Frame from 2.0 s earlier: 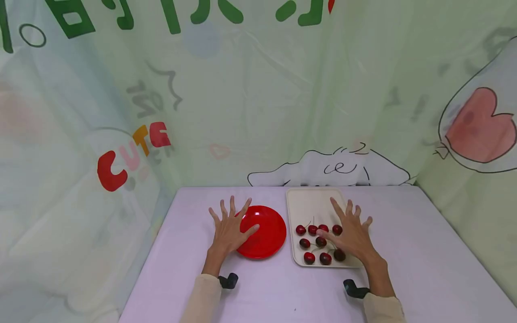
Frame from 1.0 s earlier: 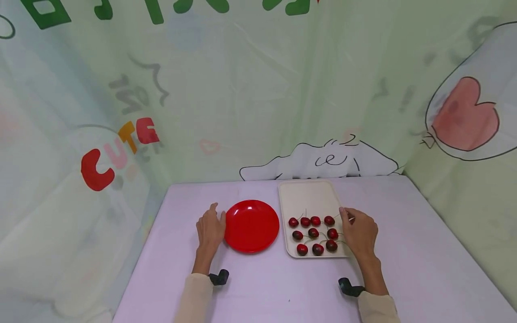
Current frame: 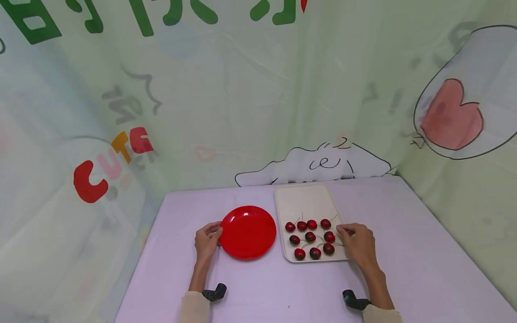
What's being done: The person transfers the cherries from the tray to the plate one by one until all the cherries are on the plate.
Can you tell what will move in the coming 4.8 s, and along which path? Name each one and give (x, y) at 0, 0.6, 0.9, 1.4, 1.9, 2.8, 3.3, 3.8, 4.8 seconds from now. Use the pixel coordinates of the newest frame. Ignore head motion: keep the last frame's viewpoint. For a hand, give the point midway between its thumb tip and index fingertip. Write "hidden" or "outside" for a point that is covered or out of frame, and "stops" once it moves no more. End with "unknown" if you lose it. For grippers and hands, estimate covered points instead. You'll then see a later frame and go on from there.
pair of dark red cherries: (329, 243) (329, 243) (329, 243) (330, 241) (333, 239) (329, 236) (328, 233) (326, 234) (320, 230)
right hand: (351, 228) (349, 235) (349, 238) (351, 235) (356, 233) (352, 231) (350, 229) (348, 230) (342, 227)

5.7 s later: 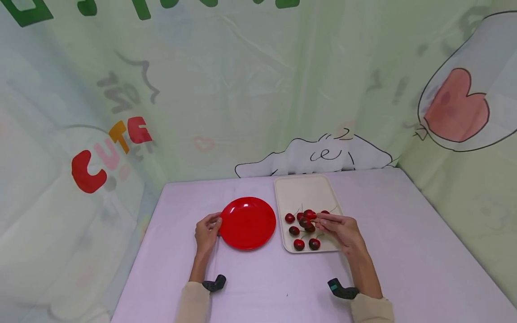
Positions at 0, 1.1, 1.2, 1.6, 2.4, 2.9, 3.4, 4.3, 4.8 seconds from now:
pair of dark red cherries: (307, 219) (286, 221) (285, 220) (279, 220) (265, 222) (257, 223) (250, 222) (237, 222) (232, 225)
right hand: (329, 216) (312, 217) (310, 217) (304, 216) (290, 214) (282, 216) (276, 214) (261, 212) (255, 214)

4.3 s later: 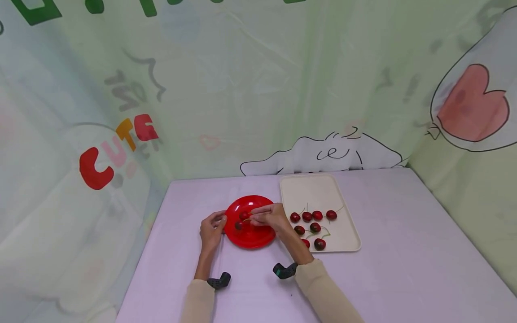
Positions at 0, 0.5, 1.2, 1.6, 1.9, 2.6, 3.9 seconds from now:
right hand: (266, 211) (260, 212) (256, 213) (256, 216) (256, 215) (259, 214) (315, 211)

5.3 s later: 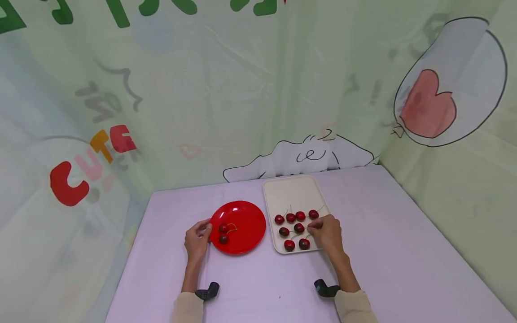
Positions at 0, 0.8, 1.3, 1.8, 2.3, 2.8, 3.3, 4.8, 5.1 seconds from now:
pair of dark red cherries: (301, 236) (300, 236) (301, 235) (301, 233) (300, 230) (298, 228) (297, 226) (281, 224) (277, 222)
right hand: (320, 228) (321, 225) (322, 225) (323, 224) (322, 223) (321, 221) (320, 220) (304, 216) (301, 214)

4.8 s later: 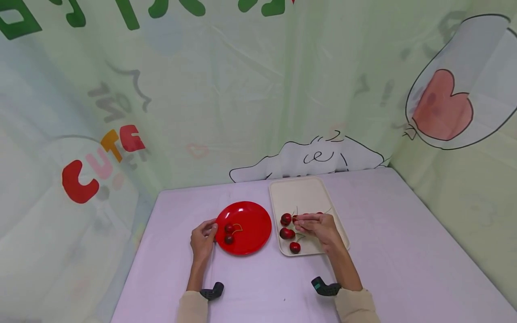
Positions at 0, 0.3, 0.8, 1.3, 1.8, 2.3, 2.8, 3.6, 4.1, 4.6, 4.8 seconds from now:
pair of dark red cherries: (287, 226) (283, 224) (276, 226) (266, 228) (259, 231) (253, 231) (246, 232) (243, 231) stops
right hand: (310, 218) (307, 216) (300, 218) (291, 220) (285, 220) (279, 220) (271, 220) (265, 219) stops

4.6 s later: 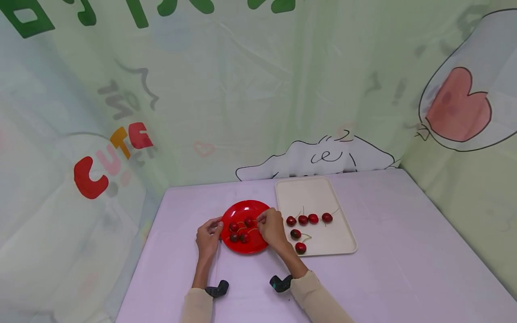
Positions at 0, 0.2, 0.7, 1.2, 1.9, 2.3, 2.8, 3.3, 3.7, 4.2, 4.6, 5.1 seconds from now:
right hand: (269, 221) (269, 221) (270, 222) (272, 218) (299, 214) (316, 216) (329, 226) (324, 234) (322, 236) (322, 239) (321, 237) (318, 235)

